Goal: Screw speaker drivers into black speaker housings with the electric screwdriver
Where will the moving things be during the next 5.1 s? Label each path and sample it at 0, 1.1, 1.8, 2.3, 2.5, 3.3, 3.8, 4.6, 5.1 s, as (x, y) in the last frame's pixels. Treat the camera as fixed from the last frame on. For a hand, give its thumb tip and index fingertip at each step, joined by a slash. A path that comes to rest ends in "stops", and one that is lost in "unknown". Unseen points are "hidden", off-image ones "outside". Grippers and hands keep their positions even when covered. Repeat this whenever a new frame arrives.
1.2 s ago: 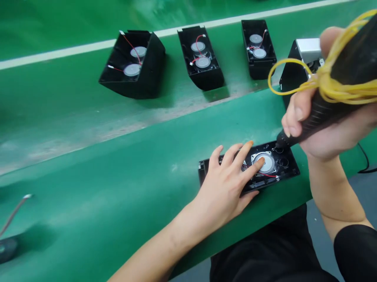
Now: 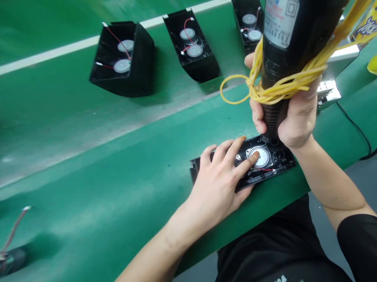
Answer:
black electric screwdriver with yellow cord: (289, 59) outside outside (277, 116) (229, 117) (235, 118) (252, 113) outside outside
black speaker housing with two drivers: (244, 164) (246, 163) (251, 162) (258, 160) (261, 159) (260, 160) (260, 160) (253, 160) (254, 161)
left hand: (250, 179)/(258, 155) (256, 176)/(261, 157) (254, 192)/(262, 161) (250, 186)/(265, 156) (253, 183)/(267, 156) (252, 186)/(268, 157) (251, 187)/(267, 158) (245, 174)/(244, 151) (233, 167)/(239, 156)

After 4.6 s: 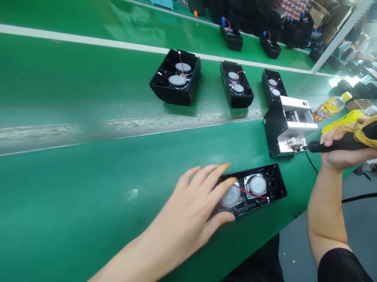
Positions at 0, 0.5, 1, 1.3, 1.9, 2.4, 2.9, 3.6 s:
black electric screwdriver with yellow cord: (353, 138) (360, 135) (374, 134) outside (372, 125) (356, 148) (324, 142) (266, 132)
left hand: (231, 208)/(235, 183) (218, 199)/(226, 187) (219, 200)/(225, 185) (222, 201)/(225, 185) (222, 200)/(223, 186) (222, 205)/(227, 187) (229, 208)/(231, 187) (229, 208)/(231, 188)
right hand: outside/(346, 126) outside/(339, 130) outside/(336, 126) outside/(343, 128) (371, 133)/(332, 119) outside/(349, 127) unknown

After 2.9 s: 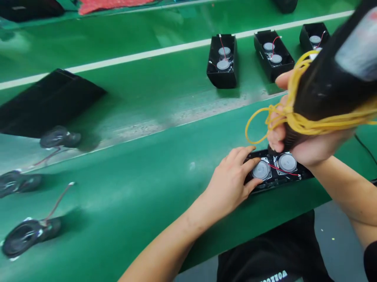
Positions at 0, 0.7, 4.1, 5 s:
black electric screwdriver with yellow cord: outside (290, 92) hidden (232, 143)
left hand: (260, 179)/(260, 161) (260, 179)/(261, 162) (266, 178)/(255, 154) (265, 178)/(255, 154)

